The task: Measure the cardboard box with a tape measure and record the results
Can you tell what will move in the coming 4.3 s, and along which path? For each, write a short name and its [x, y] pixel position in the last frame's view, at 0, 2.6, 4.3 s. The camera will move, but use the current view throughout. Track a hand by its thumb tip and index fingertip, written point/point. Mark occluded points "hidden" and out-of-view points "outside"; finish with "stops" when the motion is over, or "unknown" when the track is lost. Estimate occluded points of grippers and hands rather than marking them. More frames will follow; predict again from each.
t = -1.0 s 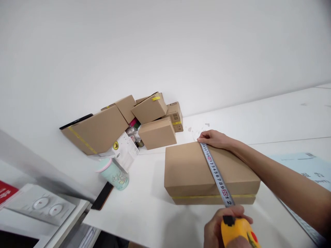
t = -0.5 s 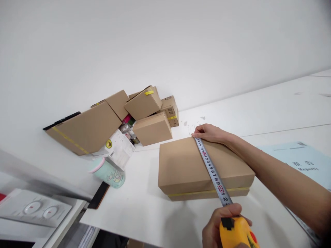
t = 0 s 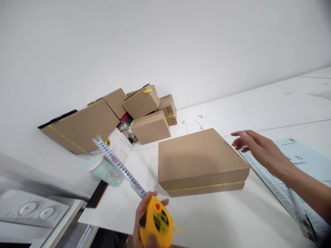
cardboard box with yellow tape stripe: [201, 163] [192, 152] [177, 151]
black and clear pen: [305, 220] [305, 220] [321, 198]
right hand: [237, 131]/[230, 137] [198, 129]/[194, 124] [296, 195]/[306, 206]

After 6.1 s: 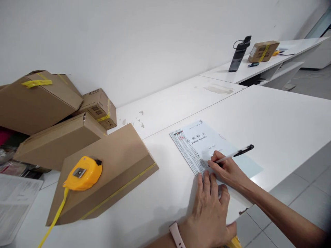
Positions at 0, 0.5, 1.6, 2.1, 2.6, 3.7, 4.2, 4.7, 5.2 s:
black and clear pen: [230, 156] [230, 159] [228, 157] [229, 157] [229, 157] [231, 157] [230, 157] [230, 157] [239, 162]
right hand: [206, 160]/[215, 167] [206, 162]/[213, 168] [206, 162]/[214, 168] [207, 162]/[214, 168] [207, 162]/[215, 168] [207, 161]/[215, 167] [208, 161]/[216, 167] [208, 161]/[216, 167] [210, 155]/[212, 158]

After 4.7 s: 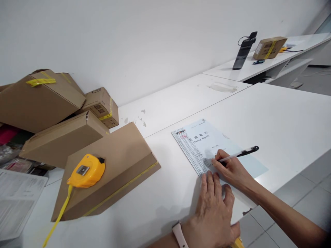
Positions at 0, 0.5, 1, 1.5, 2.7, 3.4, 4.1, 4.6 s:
yellow tape measure: [87, 171] [87, 171] [87, 171] [102, 193] [42, 192] [46, 190] [114, 247] [126, 244]
black and clear pen: [234, 156] [246, 163] [203, 203] stops
left hand: [244, 219]/[226, 184] [244, 220]/[226, 184] [141, 170]/[130, 157] [70, 212]/[105, 175] [26, 187]/[46, 179] [33, 184]/[51, 177] outside/[125, 208] outside/[133, 203]
right hand: [211, 160]/[219, 166] [214, 155]/[215, 158] [220, 155]/[212, 145] unknown

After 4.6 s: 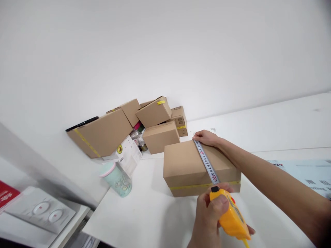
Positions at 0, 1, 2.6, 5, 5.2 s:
yellow tape measure: [230, 214] [168, 200] [215, 234] [212, 207] [191, 170]
cardboard box with yellow tape stripe: [199, 167] [199, 167] [190, 156] [198, 171] [198, 171]
left hand: [224, 198]/[232, 191] [161, 191]/[165, 180] [212, 235]/[213, 204] [219, 203]/[200, 172] [202, 170]/[190, 155]
right hand: [192, 139]/[195, 141] [236, 160]/[226, 152] [202, 136]/[188, 135] outside outside/[320, 198]

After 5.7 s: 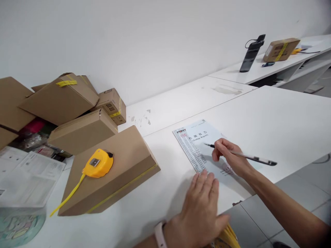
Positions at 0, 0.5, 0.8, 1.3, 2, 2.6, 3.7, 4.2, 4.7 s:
black and clear pen: [241, 154] [230, 146] [229, 148] [227, 151] [226, 150] [227, 150] [226, 148] stops
left hand: [227, 212]/[214, 178] [239, 211]/[218, 172] [238, 208]/[217, 171] stops
right hand: [215, 143]/[215, 149] [204, 153]/[207, 157] [204, 154]/[212, 161] stops

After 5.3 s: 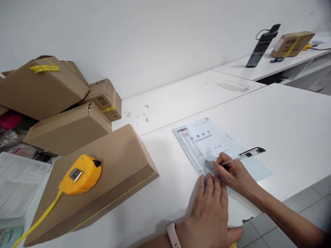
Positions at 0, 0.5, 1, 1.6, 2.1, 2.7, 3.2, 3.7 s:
yellow tape measure: [81, 174] [81, 174] [81, 174] [81, 174] [81, 174] [87, 242] outside [23, 204]
black and clear pen: [241, 157] [240, 157] [242, 157] [252, 160] [216, 186] stops
left hand: [248, 227]/[224, 181] [247, 225]/[224, 180] [249, 227]/[224, 181] [248, 227]/[223, 181] [122, 203]/[106, 182] outside/[81, 241] outside outside/[22, 195]

